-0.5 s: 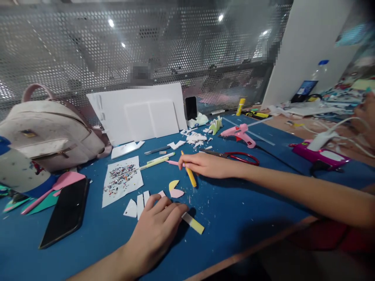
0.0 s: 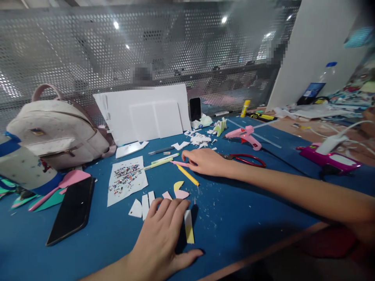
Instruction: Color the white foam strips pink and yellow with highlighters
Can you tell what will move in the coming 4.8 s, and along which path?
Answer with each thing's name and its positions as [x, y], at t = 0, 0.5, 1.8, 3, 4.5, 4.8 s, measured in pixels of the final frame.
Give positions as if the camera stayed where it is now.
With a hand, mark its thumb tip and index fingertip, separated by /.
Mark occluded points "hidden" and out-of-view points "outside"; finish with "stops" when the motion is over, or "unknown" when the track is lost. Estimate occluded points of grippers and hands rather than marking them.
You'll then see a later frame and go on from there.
pink highlighter: [183, 164] hidden [216, 178] [207, 200] [207, 204] [208, 206]
foam strip with a yellow end: [189, 227] [194, 231] [189, 219] stops
left hand: [205, 252]/[192, 204] [190, 240]/[201, 209] [180, 219]/[188, 194] [178, 221]/[186, 191] stops

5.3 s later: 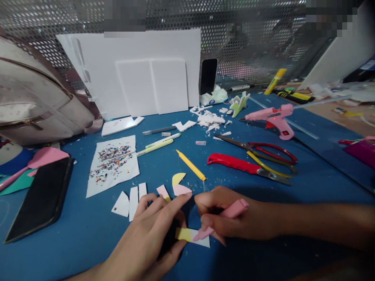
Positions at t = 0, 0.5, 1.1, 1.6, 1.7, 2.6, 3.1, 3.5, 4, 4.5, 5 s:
right hand: [199, 225]/[218, 232] [198, 221]/[219, 231] [198, 223]/[222, 232] [198, 218]/[220, 233] [198, 215]/[218, 226] [197, 218]/[218, 226] [198, 214]/[219, 225] [198, 214]/[220, 226] [199, 212]/[218, 229] [199, 210]/[218, 226] [200, 212]/[219, 229]

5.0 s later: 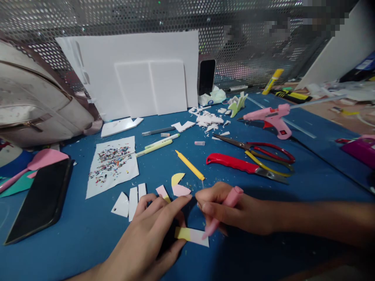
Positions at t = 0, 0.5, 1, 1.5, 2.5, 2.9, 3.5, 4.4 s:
pink highlighter: [222, 213] [224, 214] [223, 214] [223, 213] [224, 222] [221, 218] [221, 223] [222, 213]
right hand: [199, 211]/[217, 228] [199, 210]/[219, 230] [200, 211]/[219, 229] [200, 209]/[216, 231] [200, 221]/[220, 238] [202, 224]/[223, 236] [199, 230]/[216, 231] [200, 212]/[220, 229]

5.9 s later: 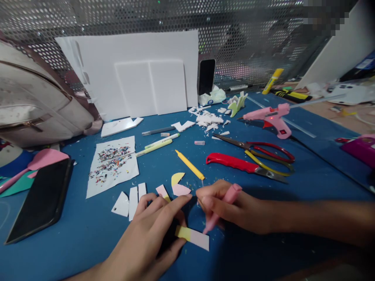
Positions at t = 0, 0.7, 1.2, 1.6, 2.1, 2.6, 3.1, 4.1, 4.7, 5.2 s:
pink highlighter: [222, 209] [221, 208] [224, 209] [223, 209] [223, 209] [219, 212] [222, 217] [223, 211] [226, 202] [233, 192]
right hand: [200, 199]/[216, 223] [200, 200]/[217, 226] [201, 198]/[218, 224] [201, 196]/[218, 223] [203, 198]/[219, 224] [198, 213]/[214, 224] [199, 215]/[218, 229] [202, 203]/[218, 229] [209, 184]/[218, 218] [219, 173]/[220, 205]

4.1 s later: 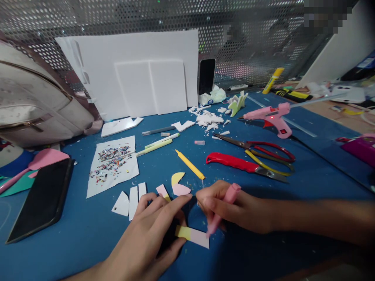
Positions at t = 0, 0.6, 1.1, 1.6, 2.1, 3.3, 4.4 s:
pink highlighter: [223, 211] [226, 201] [233, 192] [229, 205] [228, 210] [230, 237] [233, 227]
foam strip with a yellow end: [193, 237] [193, 237] [191, 229] [185, 227] [195, 240] stops
left hand: [176, 227]/[191, 197] [176, 228]/[192, 199] [172, 226]/[189, 195] [174, 231]/[186, 189] [181, 245]/[193, 203] [198, 261]/[188, 190] [200, 269]/[189, 191]
right hand: [202, 202]/[219, 229] [209, 184]/[219, 218] [219, 173]/[220, 205] [208, 196]/[219, 219] [205, 214]/[224, 217] [212, 255]/[208, 241] [211, 250]/[218, 239]

